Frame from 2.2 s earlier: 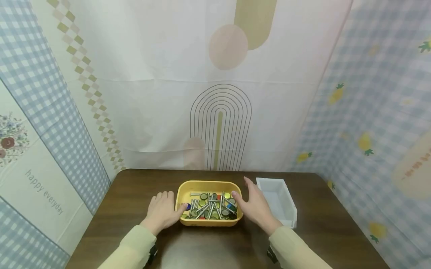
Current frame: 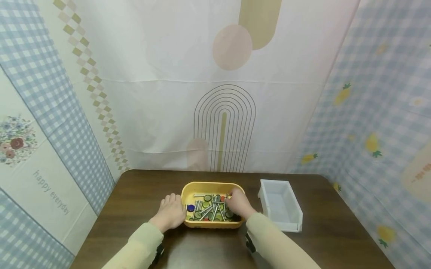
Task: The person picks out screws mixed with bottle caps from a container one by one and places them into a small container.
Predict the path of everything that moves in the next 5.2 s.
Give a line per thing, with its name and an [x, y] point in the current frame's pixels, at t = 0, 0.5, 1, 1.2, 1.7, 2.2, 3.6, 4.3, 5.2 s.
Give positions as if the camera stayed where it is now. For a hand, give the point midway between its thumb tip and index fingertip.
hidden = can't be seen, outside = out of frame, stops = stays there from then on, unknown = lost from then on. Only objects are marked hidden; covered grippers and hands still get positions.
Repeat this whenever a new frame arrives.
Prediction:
long silver screw: hidden hidden hidden hidden [225, 198] [225, 197] [251, 190] [270, 196] [269, 204]
right hand: [228, 200] [228, 202] [228, 201] [229, 202] [228, 202] [227, 199] [252, 191] [272, 198] [271, 204]

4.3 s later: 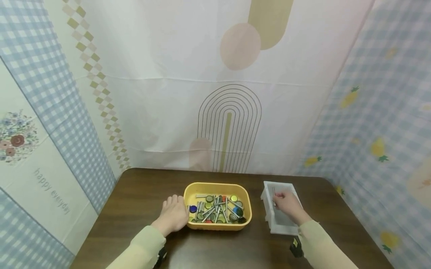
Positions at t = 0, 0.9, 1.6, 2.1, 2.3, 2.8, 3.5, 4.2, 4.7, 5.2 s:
long silver screw: [274, 198] [273, 206] [274, 215] stops
long silver screw: [235, 204] [235, 204] [235, 204] [235, 204] [235, 204] [235, 204] hidden hidden [229, 198] [228, 198]
right hand: [275, 200] [275, 207] [276, 204] [272, 192] [265, 187] [238, 192] [235, 201] [234, 202] [232, 199] [228, 195]

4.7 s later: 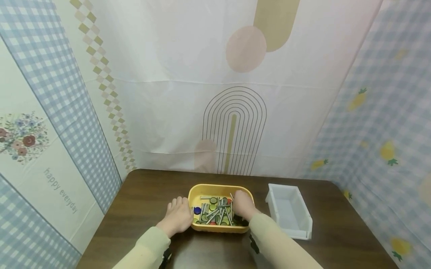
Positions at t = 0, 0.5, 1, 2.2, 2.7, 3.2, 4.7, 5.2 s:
long silver screw: [233, 200] [233, 200] [235, 199] [277, 190] [279, 204] [279, 213] hidden hidden
right hand: [236, 201] [233, 197] [235, 196] [277, 187] [281, 205] [279, 206] [271, 186] [239, 196]

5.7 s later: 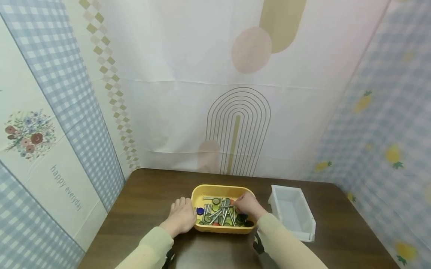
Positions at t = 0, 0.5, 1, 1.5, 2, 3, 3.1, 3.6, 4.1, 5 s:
long silver screw: [234, 213] [234, 213] [234, 211] [234, 210] [234, 207] [236, 203] [237, 202] [241, 201] [258, 196] [284, 198]
right hand: [237, 205] [237, 207] [237, 207] [237, 205] [234, 199] [236, 196] [236, 196] [241, 194] [258, 189] [286, 192]

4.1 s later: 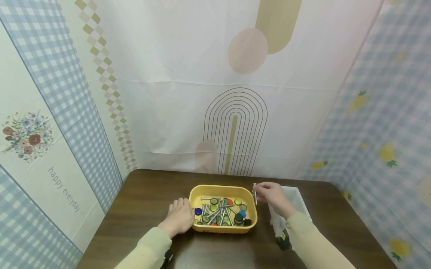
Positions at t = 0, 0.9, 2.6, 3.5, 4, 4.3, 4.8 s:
long silver screw: [255, 194] [281, 195] [282, 220] stops
right hand: [255, 187] [282, 190] unknown

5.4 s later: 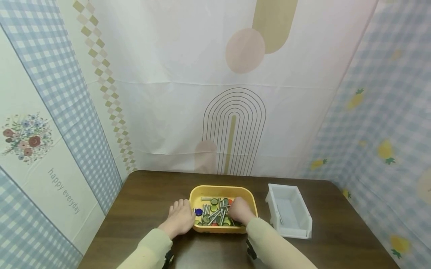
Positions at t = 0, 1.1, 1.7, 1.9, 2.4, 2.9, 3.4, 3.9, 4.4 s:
long silver screw: [231, 215] [236, 202] [240, 201] [241, 200] [247, 198] [265, 190] [280, 197] [281, 208] [283, 212]
right hand: [236, 212] [236, 199] [240, 197] [241, 196] [248, 193] [267, 187] [281, 194] [282, 207] [283, 210]

